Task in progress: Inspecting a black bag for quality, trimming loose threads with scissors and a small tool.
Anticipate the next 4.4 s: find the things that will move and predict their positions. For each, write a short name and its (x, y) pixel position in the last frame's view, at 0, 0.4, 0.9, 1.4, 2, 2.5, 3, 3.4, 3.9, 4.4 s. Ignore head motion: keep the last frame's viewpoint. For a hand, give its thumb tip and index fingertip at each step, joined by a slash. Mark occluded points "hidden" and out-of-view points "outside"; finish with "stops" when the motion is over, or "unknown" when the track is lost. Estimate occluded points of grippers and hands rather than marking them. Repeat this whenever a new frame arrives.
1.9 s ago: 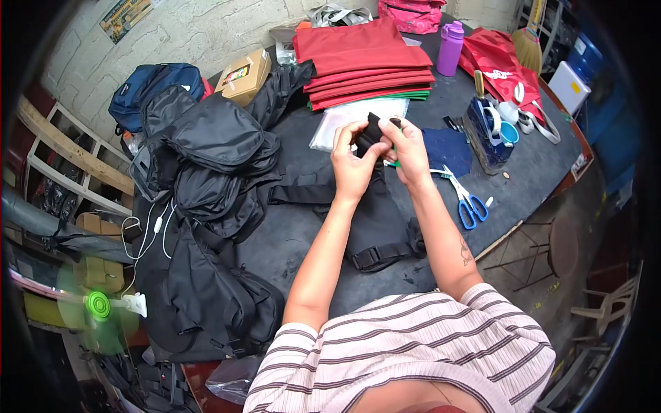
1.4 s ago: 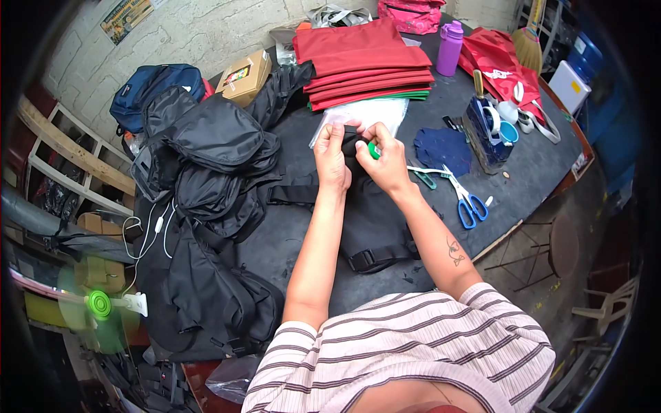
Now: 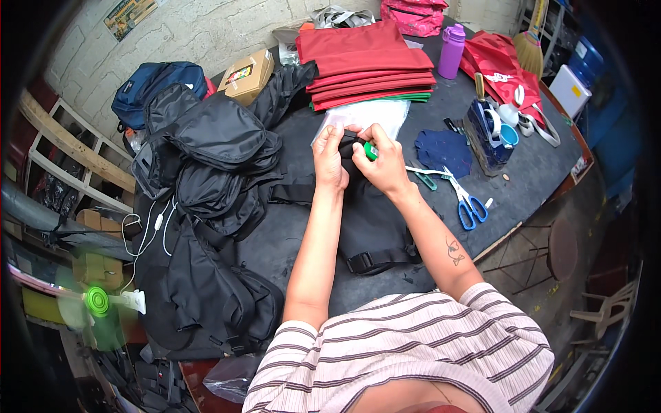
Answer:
black sling bag with buckle strap: (370, 219) (370, 220) (370, 221) (352, 191) (355, 184) (359, 186) (356, 185) (360, 187) (353, 182) (344, 185)
green lighter: (370, 151) (369, 152) (369, 153) (417, 194) (415, 179) (409, 175) (398, 167) (417, 166) (423, 165) (421, 174)
left hand: (336, 124)/(348, 130) (336, 125)/(346, 130) (336, 127)/(346, 131) (319, 72)/(310, 60) (355, 220)/(362, 194) (333, 203)/(356, 194) (347, 173)/(369, 168) (341, 217)/(342, 215) (348, 230)/(350, 228) (398, 177)/(396, 169)
right hand: (358, 146)/(368, 140) (358, 146)/(366, 139) (357, 150)/(365, 141) (401, 209)/(408, 189) (393, 182)/(410, 160) (400, 178)/(398, 154) (396, 180)/(390, 163) (403, 173)/(400, 157) (408, 158)/(422, 162) (404, 178)/(416, 167)

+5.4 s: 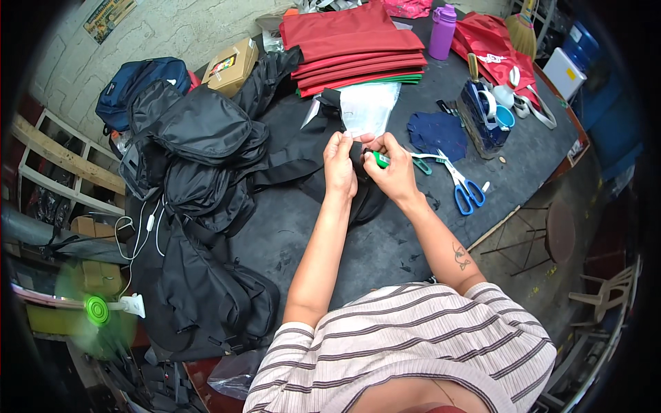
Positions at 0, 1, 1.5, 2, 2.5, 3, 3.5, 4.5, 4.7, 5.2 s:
black sling bag with buckle strap: (336, 178) (331, 176) (349, 179) (346, 173) (293, 88) (327, 114) (245, 50) (217, 63) stops
green lighter: (379, 159) (377, 161) (438, 166) (444, 184) stops
black bag without strap: (206, 126) (206, 126) (206, 126) (206, 126) (206, 126) (206, 126) (206, 126) (206, 126) (205, 123) (273, 129)
left hand: (345, 131)/(352, 143) (348, 136)/(354, 147) (297, 178)/(295, 179) (334, 186)/(287, 182) (247, 78)/(243, 48) (282, 91)/(286, 67) (210, 45)/(203, 33) (195, 117)/(180, 126) (203, 142)/(190, 158) (252, 167)/(250, 165)
right hand: (370, 155)/(377, 149) (367, 159)/(377, 150) (428, 157)/(437, 156) (383, 207)/(385, 183) (395, 194)/(394, 189) (399, 196)/(397, 195) (400, 198)/(398, 196) (395, 193)/(394, 192) (392, 194)/(391, 192) (397, 182)/(400, 181)

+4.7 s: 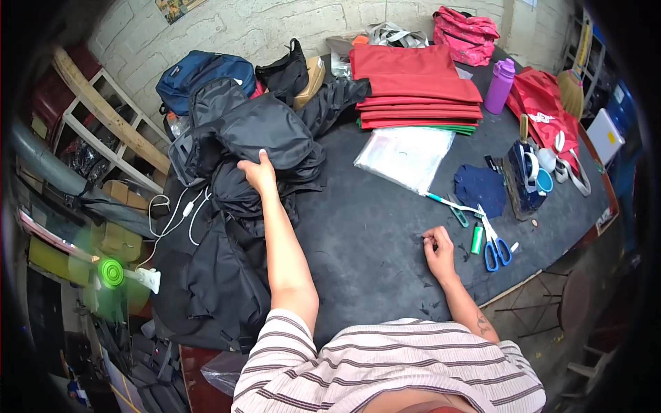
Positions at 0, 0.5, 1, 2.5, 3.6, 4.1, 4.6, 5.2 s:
black bag without strap: (268, 132) (339, 159) (368, 198) (356, 199) stops
blue-handled scissors: (493, 241) (493, 241) (490, 241) (429, 268) (427, 268) (452, 275) (448, 257) (445, 256)
teal and white toothbrush: (454, 204) (454, 204) (450, 221) stops
left hand: (262, 149)/(246, 160) (310, 187)/(307, 185) (319, 170)/(332, 156) (404, 230)/(402, 229) (403, 233)/(400, 230) (398, 257)/(402, 260) (402, 263)/(402, 262) (401, 263)/(403, 262)
right hand: (429, 240)/(428, 238) (437, 230)/(439, 230) (496, 234)/(498, 232) (427, 280)/(421, 284) (417, 276)/(423, 283) (457, 286)/(458, 291) (448, 267)/(463, 271) (443, 271)/(461, 269)

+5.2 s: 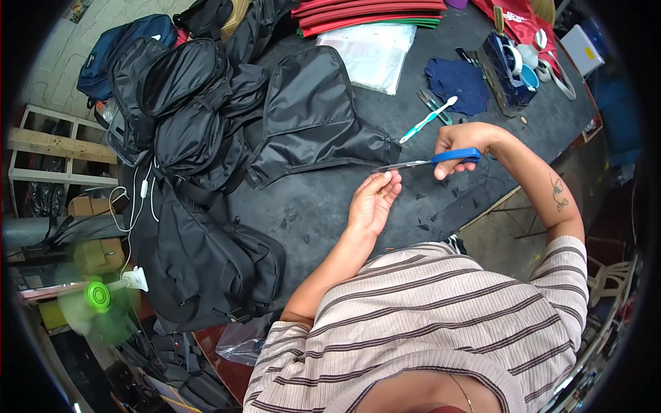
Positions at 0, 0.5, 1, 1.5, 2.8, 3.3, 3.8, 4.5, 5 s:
black bag without strap: (310, 116) (316, 118) (326, 102) (336, 110) (337, 103) (336, 107) stops
blue-handled scissors: (435, 160) (467, 171) (447, 170) (431, 181) (438, 181) (460, 180) (459, 183) (444, 175) (489, 113)
left hand: (384, 175)/(386, 173) (291, 134)/(265, 130) (298, 113)/(300, 107) (412, 156)/(411, 162) (409, 137)/(411, 135) (397, 157)/(400, 160) (399, 171)/(398, 171) (397, 174)/(400, 177) (333, 133)/(330, 135)
right hand: (436, 178)/(456, 173) (476, 188)/(479, 185) (456, 180)/(449, 193) (437, 177)/(424, 200) (427, 187)/(429, 199) (466, 184)/(456, 205) (461, 187)/(469, 202) (448, 193)/(459, 193) (494, 124)/(500, 115)

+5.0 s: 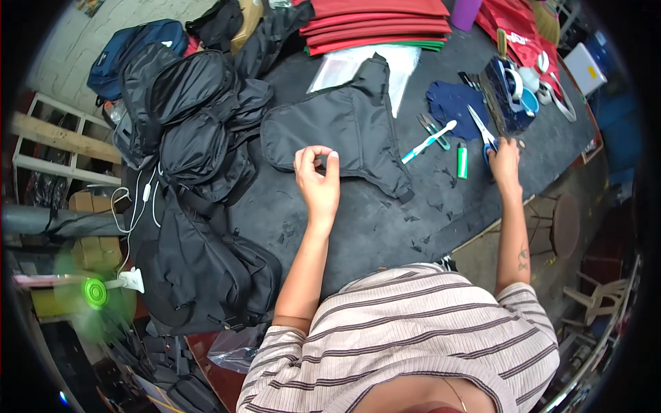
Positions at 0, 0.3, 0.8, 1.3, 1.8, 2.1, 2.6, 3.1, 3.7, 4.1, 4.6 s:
black bag without strap: (336, 129) (336, 129) (336, 129) (361, 134) (372, 124) (360, 114) (363, 114) (363, 110) (362, 121) (351, 147) (394, 145)
small green thread snips: (435, 133) (429, 126) (448, 106) (430, 118) (452, 122) (447, 122) (438, 123) (424, 124) (434, 118) (429, 123) (429, 123)
left hand: (332, 155)/(329, 156) (376, 147)/(357, 128) (361, 170)/(372, 142) (348, 99)/(338, 101) (292, 129)/(306, 126) (274, 122)/(292, 93) (275, 112)/(280, 106) (365, 123)/(360, 113) (346, 129)/(335, 133) (355, 133)/(349, 120) (388, 200)/(393, 199)
right hand: (491, 148)/(497, 139) (433, 133)/(441, 129) (450, 105)/(454, 108) (416, 123)/(415, 92) (443, 106)/(437, 99) (429, 106)/(419, 104) (429, 98)/(427, 106) (398, 125)/(407, 90) (407, 124)/(419, 99) (410, 128)/(444, 100) (378, 174)/(368, 158)

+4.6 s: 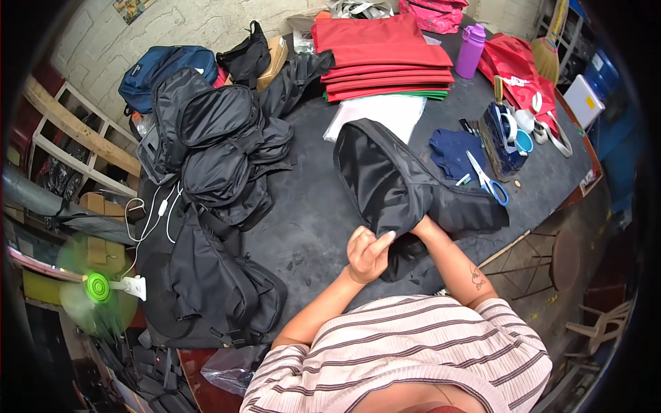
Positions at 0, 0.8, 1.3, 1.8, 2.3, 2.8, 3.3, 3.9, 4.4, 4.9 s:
black bag without strap: (398, 188) (386, 178) (348, 170) (374, 173) (372, 173) (376, 172) (370, 177) (367, 183) stops
small green thread snips: (427, 167) (424, 166) (417, 173) (436, 132) (383, 180) (383, 179) (413, 167) (415, 175) (414, 193) (412, 193)
left hand: (389, 235)/(393, 232) (364, 199)/(347, 168) (332, 185)/(309, 152) (358, 190)/(344, 156) (364, 187)/(353, 149) (366, 190)/(356, 149) (376, 198)/(375, 177) (394, 206)/(395, 207) stops
right hand: (382, 213)/(374, 198) (370, 218)/(368, 199) (414, 169)/(419, 172) (443, 145)/(446, 134) (392, 186)/(396, 172) (390, 184)/(394, 172) (394, 168)/(400, 176) (415, 186)/(420, 167) (421, 202)/(422, 189) (420, 200)/(421, 192)

